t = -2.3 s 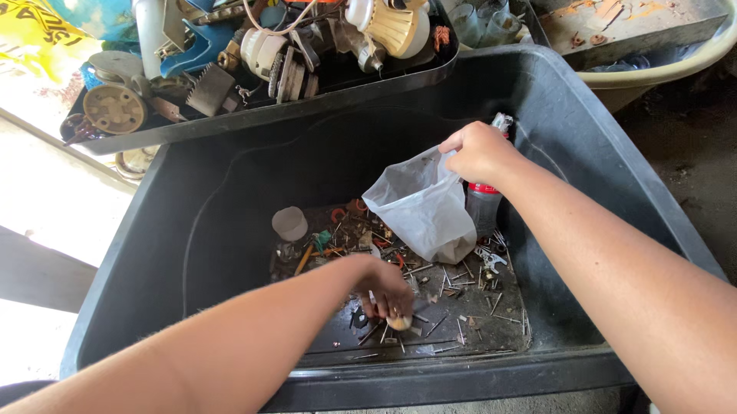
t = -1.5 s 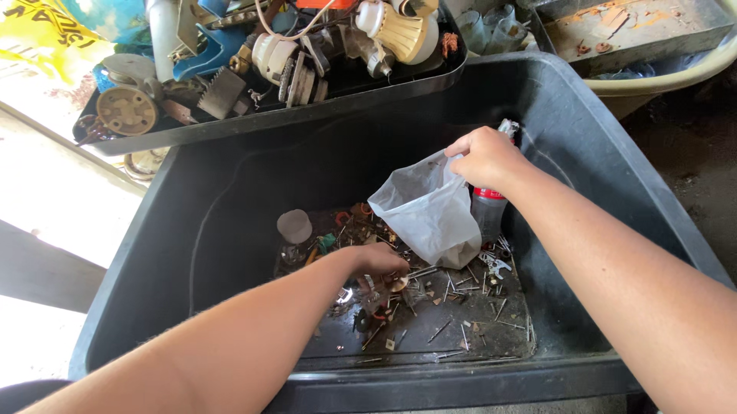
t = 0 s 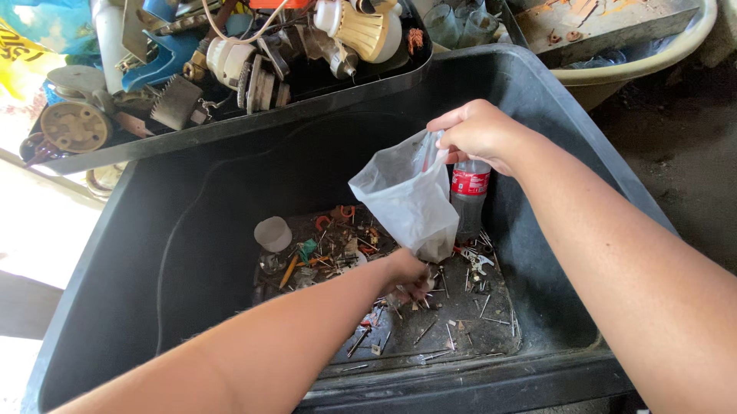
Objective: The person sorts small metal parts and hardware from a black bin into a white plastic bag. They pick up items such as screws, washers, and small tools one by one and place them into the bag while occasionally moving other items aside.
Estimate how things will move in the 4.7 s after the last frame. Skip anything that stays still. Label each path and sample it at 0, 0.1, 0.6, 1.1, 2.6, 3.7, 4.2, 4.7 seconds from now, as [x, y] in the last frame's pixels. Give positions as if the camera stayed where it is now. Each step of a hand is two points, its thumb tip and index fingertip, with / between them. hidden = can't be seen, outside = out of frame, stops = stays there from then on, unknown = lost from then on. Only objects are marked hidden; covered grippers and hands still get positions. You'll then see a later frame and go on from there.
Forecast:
white plastic bag: [408, 198] [407, 197] [407, 200] [405, 202] [407, 201] [409, 202] [411, 215] [412, 231]
round brass-colored magnet: [424, 282] [427, 280] [421, 326] [436, 306] [427, 296] [410, 298] [357, 159] [380, 174]
bunch of nails and thin metal strips: hidden hidden hidden hidden hidden [425, 289] [366, 132] [385, 158]
left hand: [428, 276]/[427, 285] [430, 272]/[431, 279] [419, 315]/[425, 323] [431, 301]/[439, 309] [426, 293]/[430, 298] [411, 291]/[411, 302] [345, 137]/[324, 168] [378, 170]/[358, 185]
right hand: [440, 143]/[427, 131] [439, 145]/[427, 131] [438, 147]/[426, 134] [437, 151]/[424, 136] [435, 150]/[423, 137] [435, 148]/[425, 134] [427, 170]/[395, 132] [389, 195]/[391, 170]

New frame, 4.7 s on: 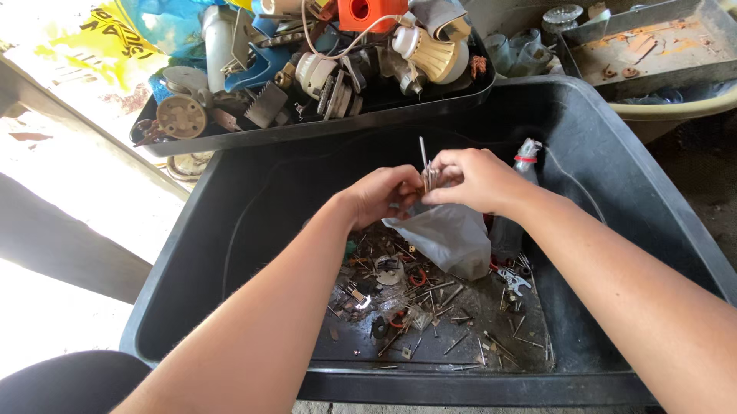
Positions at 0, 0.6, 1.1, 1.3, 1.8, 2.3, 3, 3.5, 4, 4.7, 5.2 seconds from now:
round brass-colored magnet: [421, 184] [415, 199] [406, 192] [415, 191] [418, 191] [420, 189] [417, 202] [395, 192] [410, 191] [419, 190] [347, 196]
left hand: [420, 180]/[401, 191] [422, 193]/[421, 206] [404, 181]/[386, 191] [414, 181]/[393, 192] [416, 182]/[398, 194] [416, 178]/[398, 192] [416, 191]/[396, 200] [390, 171]/[377, 182] [407, 176]/[386, 190] [419, 174]/[406, 190] [346, 182]/[340, 194]
right hand: [429, 203]/[432, 181] [440, 195]/[434, 184] [455, 208]/[451, 197] [432, 201]/[429, 184] [427, 211]/[431, 199] [428, 215]/[438, 206] [431, 205]/[430, 198] [435, 210]/[439, 192] [428, 199]/[428, 190] [432, 183]/[437, 185] [470, 203]/[458, 192]

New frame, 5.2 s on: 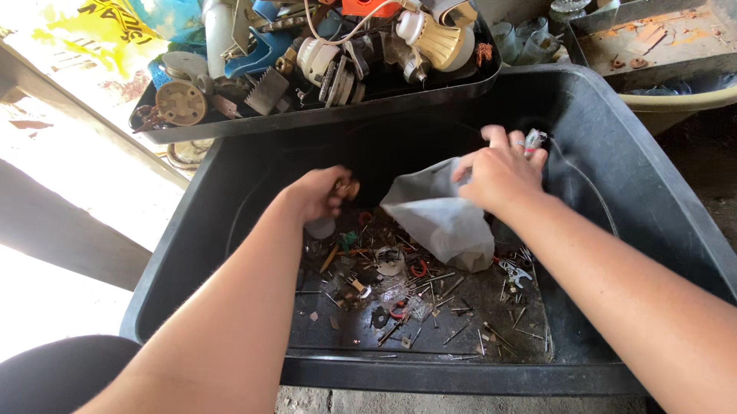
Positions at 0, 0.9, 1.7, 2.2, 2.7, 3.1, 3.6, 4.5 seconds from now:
white plastic bag: [442, 219] [434, 203] [438, 203] [440, 205] [441, 204] [438, 203] [440, 205] [443, 206]
round brass-colored magnet: [348, 187] [340, 215] [358, 237] [373, 241] [355, 257] [372, 240] [358, 223] [351, 224]
left hand: [347, 173]/[340, 186] [328, 208]/[340, 213] [358, 222]/[357, 231] [371, 239]/[375, 244] [353, 255]/[352, 256] [372, 243]/[372, 242] [356, 228]/[363, 227] [343, 205]/[343, 211]
right hand: [474, 197]/[462, 185] [483, 169]/[477, 149] stops

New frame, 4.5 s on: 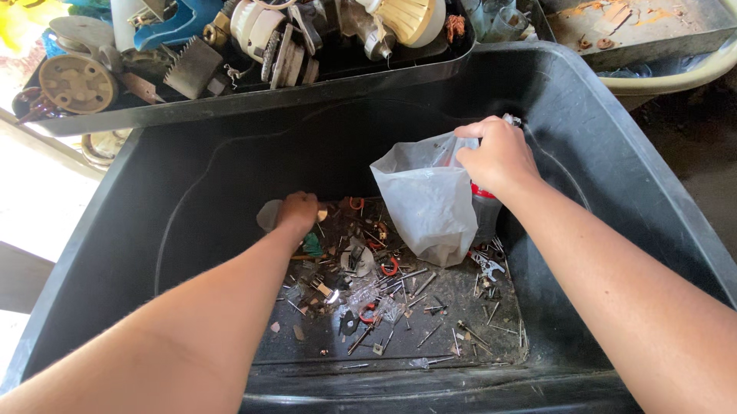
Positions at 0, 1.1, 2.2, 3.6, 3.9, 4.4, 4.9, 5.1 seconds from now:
white plastic bag: [427, 199] [428, 198] [430, 199] [437, 224] stops
round brass-colored magnet: [320, 214] [322, 236] [331, 224] [381, 139] [399, 155] [401, 166] [401, 170] [406, 171]
clump of small screws and metal scraps: hidden hidden hidden [387, 131] [408, 151] [411, 164] [416, 167] [423, 168]
left hand: [311, 193]/[311, 200] [328, 232]/[318, 226] [329, 210]/[332, 225] [371, 127]/[360, 138] [385, 140]/[388, 149] [386, 148]/[385, 160] [398, 154]/[396, 167] [401, 156]/[407, 170]
right hand: [464, 155]/[458, 134] [464, 155]/[459, 133] [464, 156]/[458, 135] [386, 176]/[389, 114] [408, 158]/[399, 143] [420, 158]/[416, 154] [413, 184]/[403, 151] [411, 189]/[413, 166]

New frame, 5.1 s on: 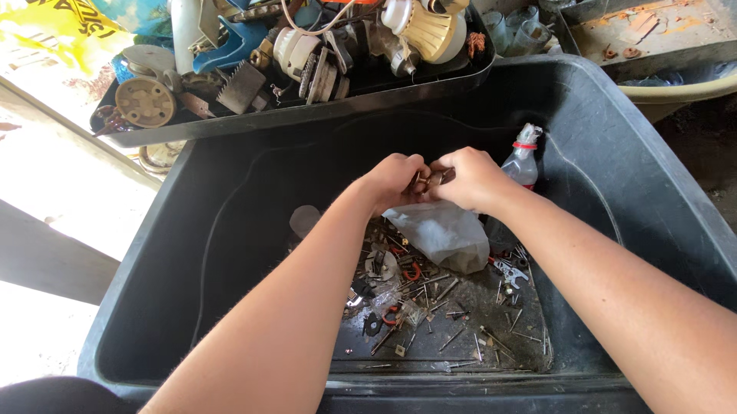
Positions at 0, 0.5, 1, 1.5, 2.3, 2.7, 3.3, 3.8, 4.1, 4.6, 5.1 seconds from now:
white plastic bag: [444, 233] [444, 233] [444, 233] [444, 233] [444, 233] [442, 200] [437, 197] [439, 195] [442, 197] [438, 199] [431, 201]
round brass-colored magnet: [426, 181] [426, 178] [416, 174] [395, 156] [344, 161] [319, 248] [322, 280] [326, 281] [329, 281] [333, 282] [340, 261]
left hand: [421, 166]/[427, 180] [415, 162]/[424, 178] [407, 158]/[408, 171] [383, 144]/[387, 152] [331, 146]/[332, 157] [316, 234]/[313, 245] [341, 256]/[326, 260] [323, 304]/[311, 297] [326, 295]/[311, 276] [332, 292]/[329, 279] [339, 261]/[338, 250]
right hand: [431, 198]/[433, 176] [439, 189]/[442, 185] [441, 209]/[438, 193] [445, 200]/[442, 193] [464, 191]/[457, 184] [492, 157]/[482, 136] [492, 163]/[483, 138] [491, 162]/[482, 138] [492, 165]/[481, 141] [491, 165]/[482, 142] [484, 165]/[477, 143]

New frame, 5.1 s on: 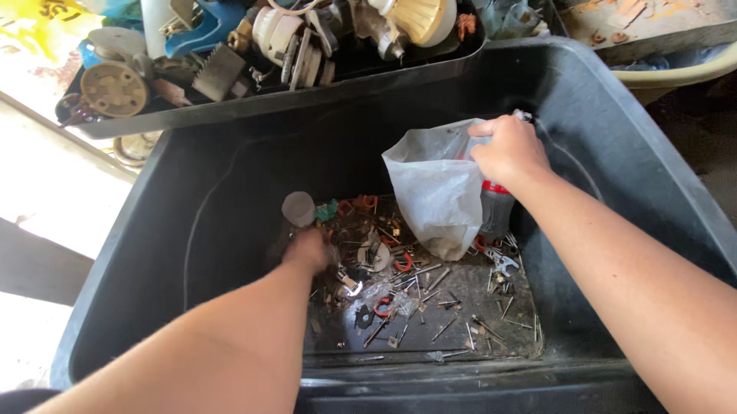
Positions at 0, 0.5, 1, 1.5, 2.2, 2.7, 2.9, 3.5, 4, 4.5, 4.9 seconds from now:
white plastic bag: [436, 187] [439, 188] [445, 186] [438, 187] [442, 184] [428, 172] [434, 188] [430, 190] [496, 189] [457, 211] [465, 209]
round brass-colored magnet: [330, 253] [340, 198] [370, 193] hidden hidden [368, 129] hidden hidden hidden hidden hidden
left hand: [330, 253]/[328, 241] [343, 187]/[349, 190] [374, 191]/[372, 193] [382, 272]/[373, 263] [368, 206]/[372, 206] [385, 155]/[367, 130] [383, 160]/[373, 155] [391, 154]/[387, 156] [394, 211]/[385, 216] [387, 275]/[392, 267] [381, 270]/[375, 260]
right hand: [481, 152]/[473, 128] [482, 147]/[470, 127] [489, 153]/[468, 132] [478, 163]/[454, 141] [483, 147]/[458, 126] [467, 141]/[439, 114] [479, 147]/[482, 135] [481, 132]/[486, 147] [558, 137]/[566, 146] [486, 184]/[514, 193] [508, 207]/[514, 187]

